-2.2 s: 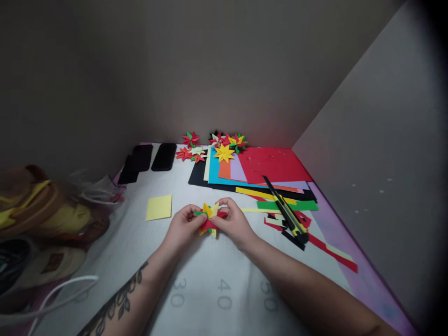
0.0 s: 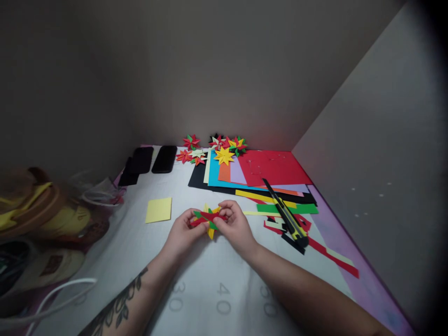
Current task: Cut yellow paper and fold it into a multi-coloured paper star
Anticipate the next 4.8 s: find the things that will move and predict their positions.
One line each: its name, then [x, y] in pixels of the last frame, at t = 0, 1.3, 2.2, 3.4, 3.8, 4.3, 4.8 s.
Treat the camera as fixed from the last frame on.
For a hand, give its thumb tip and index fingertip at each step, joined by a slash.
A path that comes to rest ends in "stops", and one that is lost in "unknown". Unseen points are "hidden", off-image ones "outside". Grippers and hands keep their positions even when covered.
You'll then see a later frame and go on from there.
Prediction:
red, green and yellow paper star: [209, 219] [211, 229] [210, 220] [206, 217] [209, 214] [217, 213] [210, 216]
left hand: [211, 223]/[205, 219] [205, 229]/[208, 229] [210, 226]/[207, 223] [210, 220]/[206, 217] [203, 219]/[209, 211] [210, 220]/[204, 211] [206, 219]/[202, 215]
right hand: [215, 219]/[219, 207] [217, 227]/[219, 230] [218, 221]/[219, 222] [216, 217]/[212, 217] [206, 230]/[209, 210] [214, 213]/[216, 208] [215, 217]/[217, 205]

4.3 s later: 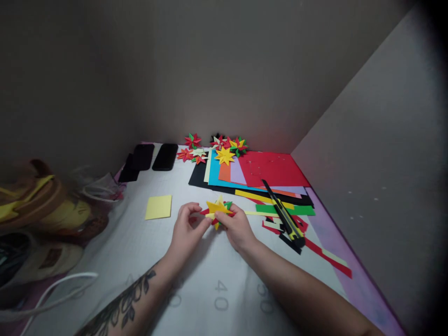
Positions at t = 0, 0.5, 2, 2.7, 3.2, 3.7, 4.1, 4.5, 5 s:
red, green and yellow paper star: [217, 212] [210, 215] [210, 226] [215, 220] [211, 223] [207, 221] [211, 218] [211, 220] [214, 213]
left hand: [210, 218]/[204, 209] [207, 217]/[203, 213] [211, 224]/[213, 221] [211, 223]/[212, 220] [205, 218]/[197, 205] [201, 214]/[194, 198] [207, 216]/[203, 221] [208, 218]/[205, 222] [214, 221]/[208, 212]
right hand: [215, 212]/[217, 207] [215, 215]/[218, 203] [217, 219]/[211, 222] [216, 211]/[217, 213] [216, 216]/[210, 213] [210, 224]/[205, 212] [214, 214]/[212, 209] [211, 218]/[208, 211] [214, 212]/[217, 210]

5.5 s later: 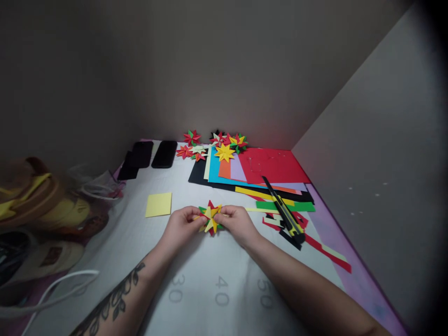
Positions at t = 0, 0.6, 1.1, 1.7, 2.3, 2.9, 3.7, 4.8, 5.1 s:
red, green and yellow paper star: [211, 217] [213, 213] [220, 213] [206, 213] [206, 215] [205, 221] [205, 220] [215, 206] [208, 213]
left hand: [208, 218]/[204, 218] [211, 217]/[207, 212] [202, 206]/[204, 203] [205, 211]/[200, 199] [208, 213]/[198, 202] [208, 217]/[203, 215] [202, 208]/[198, 209] [196, 202]/[198, 203] [210, 214]/[201, 203]
right hand: [213, 216]/[218, 222] [213, 211]/[212, 212] [221, 212]/[217, 212] [214, 213]/[218, 197] [208, 221]/[212, 206] [210, 223]/[214, 209] [213, 218]/[215, 209] [221, 207]/[221, 205] [212, 212]/[216, 210]

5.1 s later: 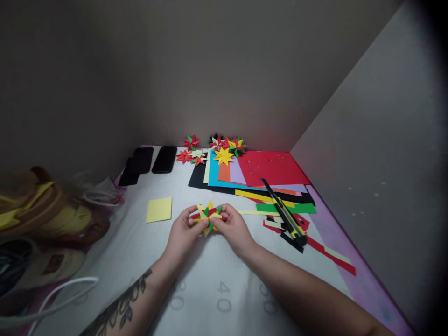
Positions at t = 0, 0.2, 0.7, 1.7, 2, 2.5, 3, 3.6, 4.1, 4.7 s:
left hand: [210, 219]/[201, 207] [208, 219]/[201, 207] [209, 217]/[200, 206] [209, 219]/[202, 206] [211, 220]/[200, 204] [207, 221]/[201, 210] [207, 223]/[201, 209] [204, 223]/[201, 211] [204, 226]/[205, 214] [209, 223]/[201, 211]
right hand: [212, 217]/[216, 214] [215, 215]/[219, 213] [212, 217]/[217, 212] [211, 222]/[213, 211] [213, 216]/[220, 209] [219, 218]/[215, 214] [216, 223]/[210, 222] [216, 221]/[212, 222] [217, 216]/[216, 220] [216, 219]/[214, 219]

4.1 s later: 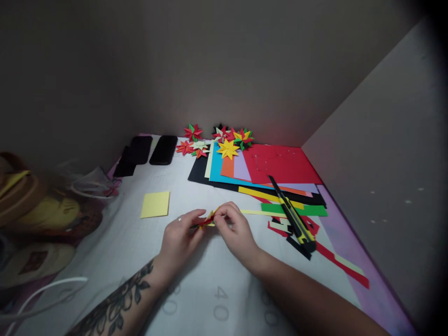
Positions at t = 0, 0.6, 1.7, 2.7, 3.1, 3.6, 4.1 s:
left hand: [202, 226]/[204, 213] [208, 223]/[200, 208] [209, 225]/[202, 208] [205, 229]/[206, 214] [207, 229]/[204, 213] [210, 227]/[202, 207] [212, 230]/[205, 211]
right hand: [217, 215]/[216, 220] [216, 219]/[214, 220] [218, 219]/[221, 211] [221, 224]/[216, 228] [218, 222]/[213, 224] [215, 218]/[221, 205] [220, 212]/[223, 205]

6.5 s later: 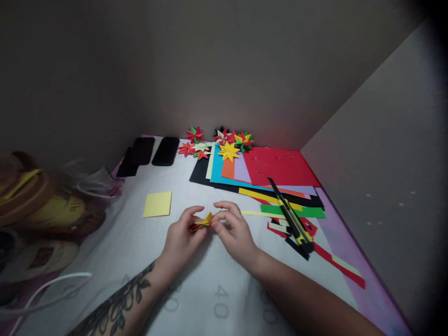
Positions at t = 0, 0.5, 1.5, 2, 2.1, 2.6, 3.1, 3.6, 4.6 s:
right hand: [216, 221]/[213, 225] [216, 223]/[212, 228] [216, 219]/[221, 209] [215, 227]/[215, 228] [215, 226]/[212, 226] [218, 222]/[213, 227] [215, 223]/[217, 226] [215, 222]/[212, 224] [213, 223]/[221, 218]

